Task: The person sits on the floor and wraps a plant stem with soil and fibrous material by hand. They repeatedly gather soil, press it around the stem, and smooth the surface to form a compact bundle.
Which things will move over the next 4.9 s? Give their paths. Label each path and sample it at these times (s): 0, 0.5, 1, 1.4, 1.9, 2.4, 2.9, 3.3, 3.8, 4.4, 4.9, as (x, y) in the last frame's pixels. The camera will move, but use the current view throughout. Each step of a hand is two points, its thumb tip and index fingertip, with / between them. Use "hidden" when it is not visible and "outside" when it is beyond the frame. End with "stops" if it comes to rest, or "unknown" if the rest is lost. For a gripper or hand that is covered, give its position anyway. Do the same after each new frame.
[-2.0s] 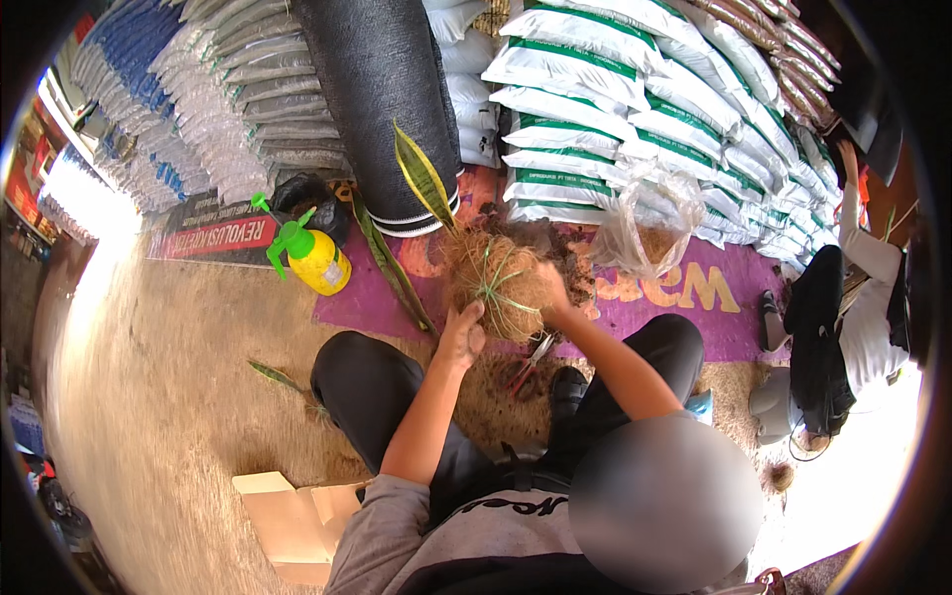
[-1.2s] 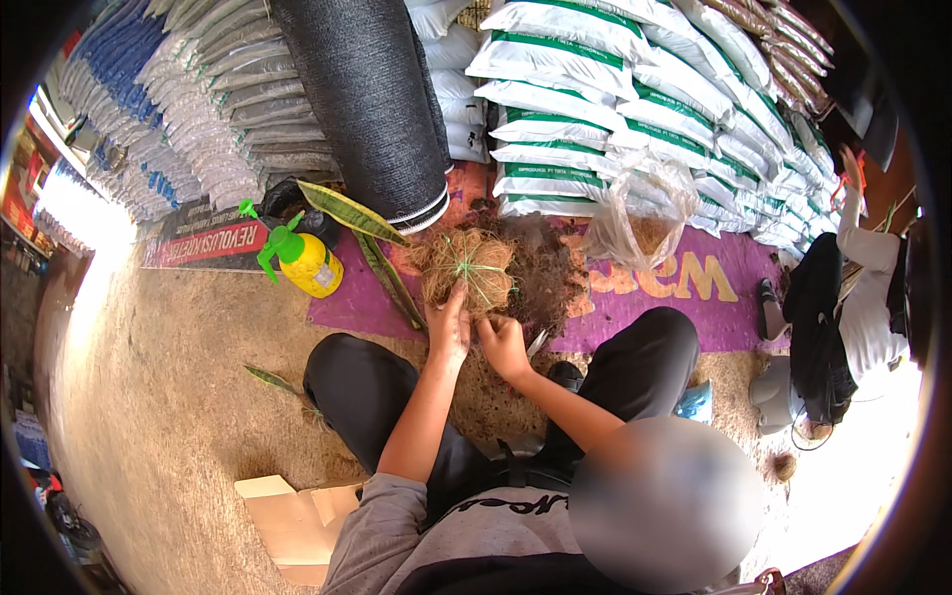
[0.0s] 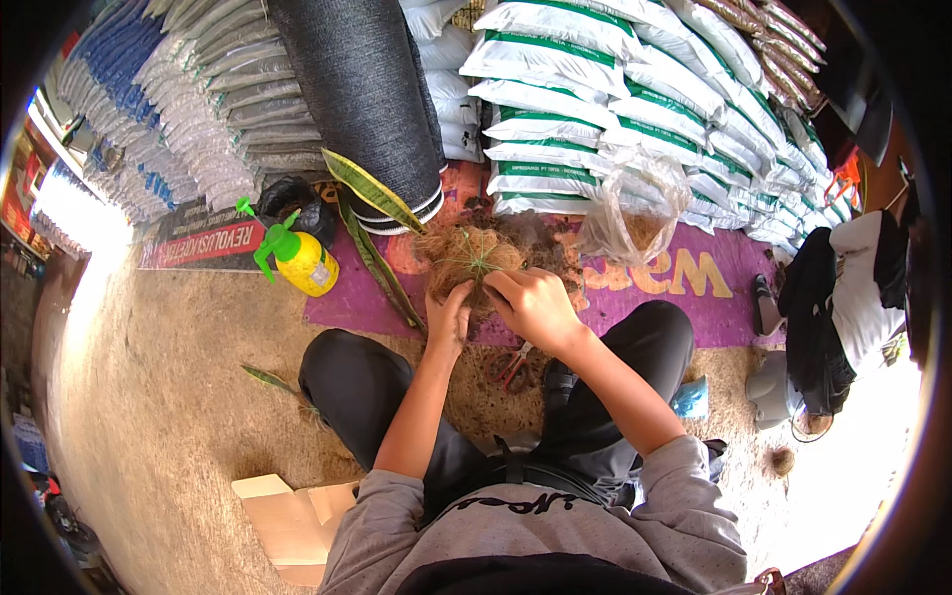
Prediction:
snake plant with coconut-fiber ball: (470, 263) (466, 263) (474, 270) (478, 274) (471, 272) (536, 241) (543, 247) (518, 243) (263, 419) (293, 470) (320, 444)
left hand: (468, 282)/(455, 266) (472, 284)/(457, 263) (486, 289)/(471, 274) (482, 293)/(466, 273) (475, 288)/(468, 271) (492, 263)/(505, 238) (522, 241)/(489, 222) (521, 256)/(497, 227) (271, 429)/(254, 418) (304, 460)/(298, 473) (321, 440)/(326, 463)
right hand: (495, 295)/(493, 284) (488, 292)/(483, 279) (503, 267)/(502, 254) (513, 253)/(514, 241) (474, 322)/(486, 261) (529, 258)/(545, 235) (566, 253)/(538, 244) (539, 256)/(529, 217) (355, 335)/(343, 307) (364, 425)/(349, 410) (378, 427)/(362, 412)

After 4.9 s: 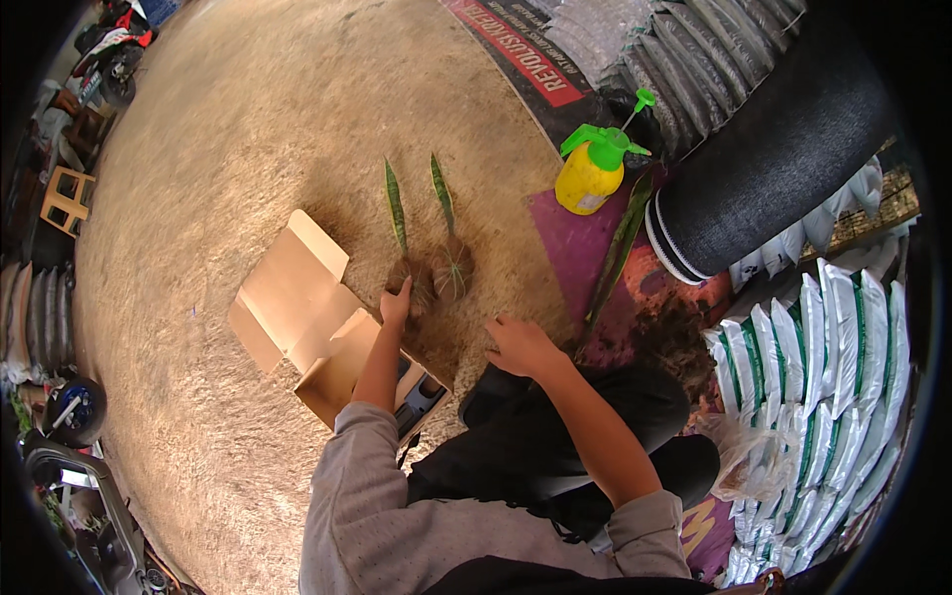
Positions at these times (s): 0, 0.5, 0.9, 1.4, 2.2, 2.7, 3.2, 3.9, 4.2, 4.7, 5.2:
red-handled scissors: (594, 432) (594, 432) (594, 432) (594, 432) (594, 432) (594, 432) (594, 432) (594, 432) (594, 427) (569, 457) (570, 467)
green thread spool: hidden hidden hidden hidden hidden (644, 514) (651, 491) (658, 467) (680, 455) stops
left hand: (413, 279)/(386, 290) (379, 351)/(380, 361) (385, 378)/(382, 386) (414, 379)/(414, 383) (702, 412)/(702, 401) (704, 419)/(707, 405) (581, 381)/(578, 373) (566, 406)/(570, 385) (557, 415)/(561, 396) (571, 393)/(563, 382) (574, 373)/(565, 368)
right hand: (491, 356)/(492, 329) (502, 351)/(505, 326) (508, 361)/(514, 331) (514, 360)/(520, 333) (748, 364)/(751, 353) (721, 443)/(718, 441) (598, 467)/(609, 465) (618, 461)/(631, 461) (567, 423)/(581, 427) (549, 450)/(550, 445) (603, 438)/(600, 433)

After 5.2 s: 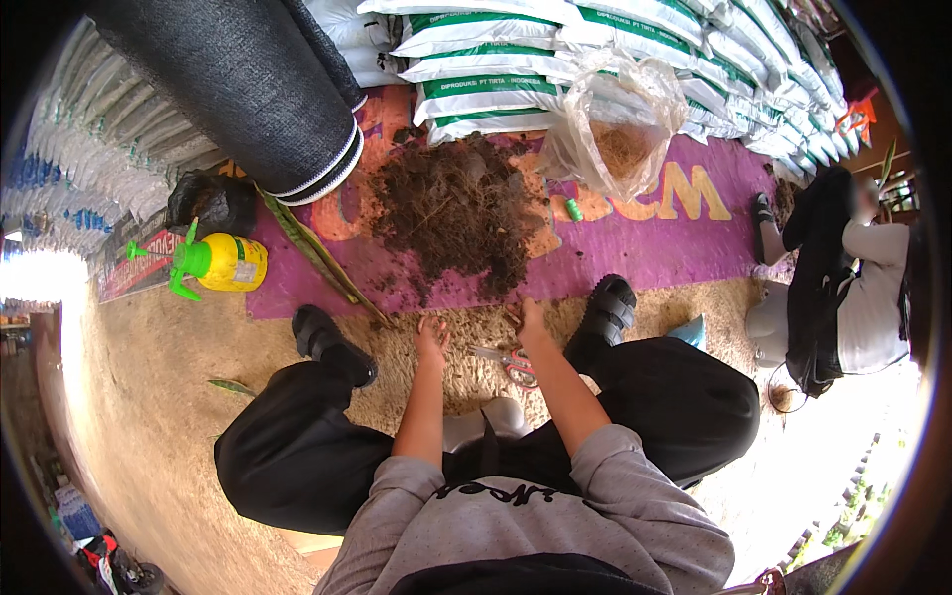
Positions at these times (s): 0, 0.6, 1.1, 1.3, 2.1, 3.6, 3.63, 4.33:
left hand: (424, 314)/(423, 315) (416, 315)/(426, 323) (418, 316)/(425, 318) (422, 317)/(423, 317) (403, 273)/(401, 273) stops
right hand: (519, 292)/(516, 291) (535, 274)/(530, 274) (539, 264)/(533, 264) (531, 303)/(533, 304) (479, 214)/(490, 190) (475, 205)/(479, 172) (466, 206)/(467, 173) (463, 174)/(473, 170)

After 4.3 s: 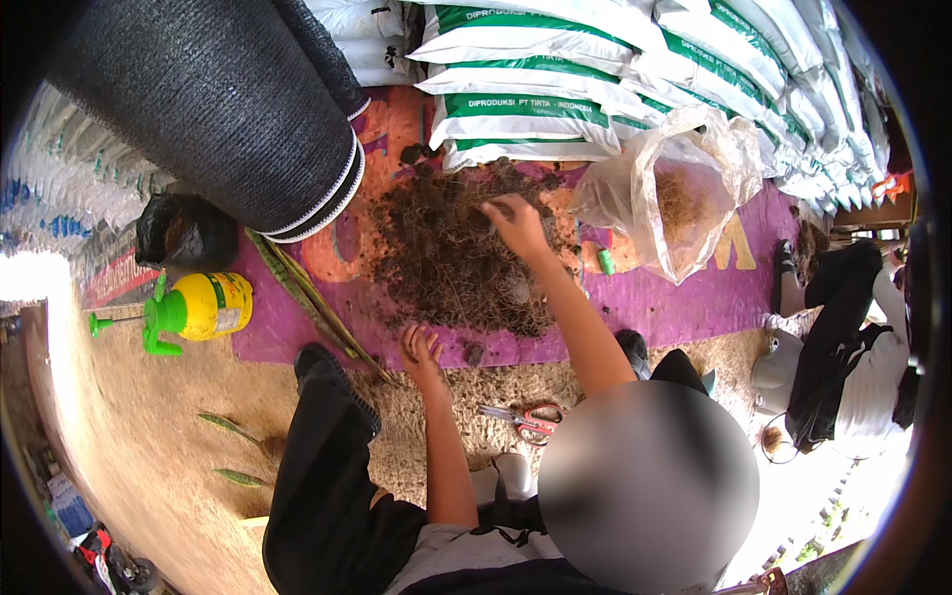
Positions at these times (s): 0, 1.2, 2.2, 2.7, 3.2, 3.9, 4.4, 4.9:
clump of dark soil: hidden (496, 272) (444, 295) (440, 296) (424, 304) (417, 303) (431, 300) (420, 309)
left hand: (414, 330)/(412, 324) (439, 313)/(441, 301) (428, 315)/(417, 309) (422, 318)/(417, 312) (419, 317)/(418, 312) (414, 318)/(400, 307) (414, 314)/(405, 306) (393, 316)/(399, 299)
right hand: (486, 211)/(496, 204) (495, 284)/(495, 251) (453, 319)/(443, 267) (454, 299)/(445, 267) (470, 273)/(459, 254) (535, 232)/(533, 216) (449, 313)/(438, 273) (433, 329)/(422, 281)

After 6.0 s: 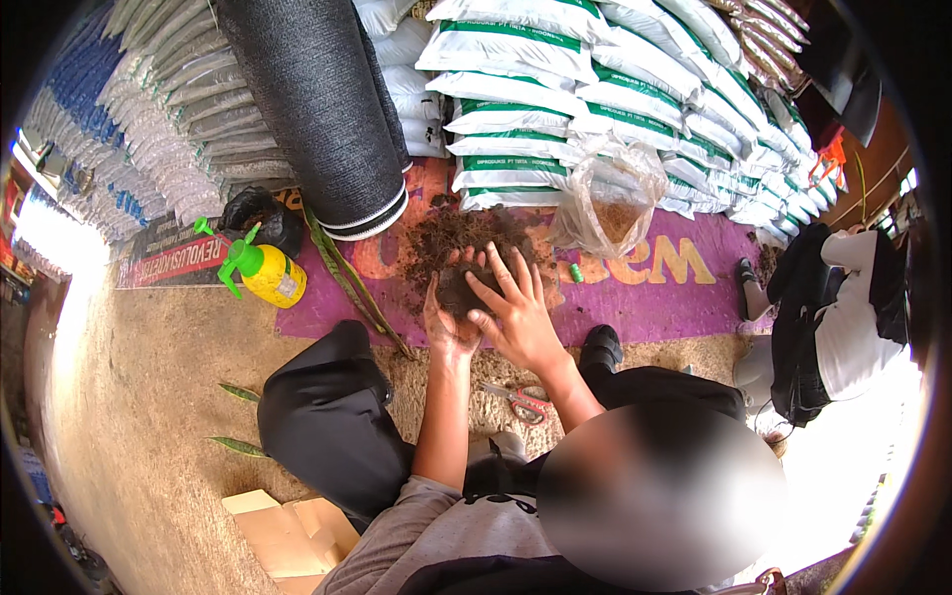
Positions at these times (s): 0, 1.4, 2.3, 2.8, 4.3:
clump of dark soil: (463, 292) (471, 293) (463, 297) (471, 304) (430, 312)
left hand: (429, 276)/(456, 250) (424, 281)/(468, 257) (430, 282)/(459, 264) (445, 285)/(471, 273) (403, 294)/(426, 282)
right hand: (474, 313)/(475, 273) (469, 345)/(470, 296) (461, 340)/(467, 294) (467, 329)/(480, 282) (458, 337)/(457, 308)

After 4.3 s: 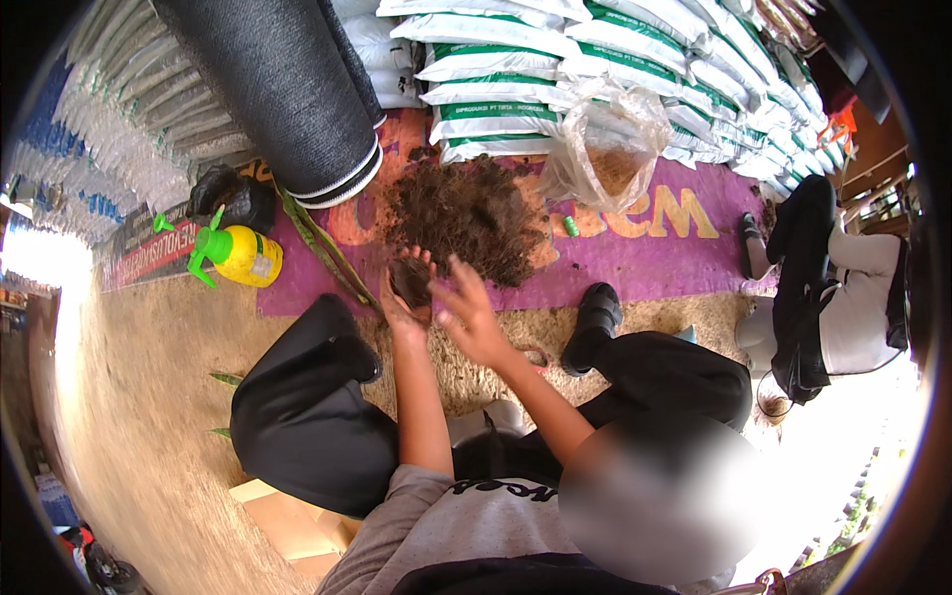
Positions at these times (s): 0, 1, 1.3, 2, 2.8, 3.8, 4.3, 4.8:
clump of dark soil: (411, 283) (402, 284) (411, 279) (429, 268) (401, 273) (418, 268) (402, 273) (416, 272)
left hand: (380, 266)/(404, 249) (373, 272)/(392, 255) (382, 265)/(405, 247) (397, 255)/(417, 235) (387, 257)/(383, 245) (418, 250)/(413, 235) (378, 258)/(382, 242) (382, 262)/(403, 232)
right hand: (441, 312)/(439, 279) (481, 299)/(483, 291) (455, 232)/(465, 229) (440, 281)/(442, 234) (485, 265)/(476, 246) (450, 251)/(442, 238) (528, 172)/(532, 157) (442, 287)/(426, 242)

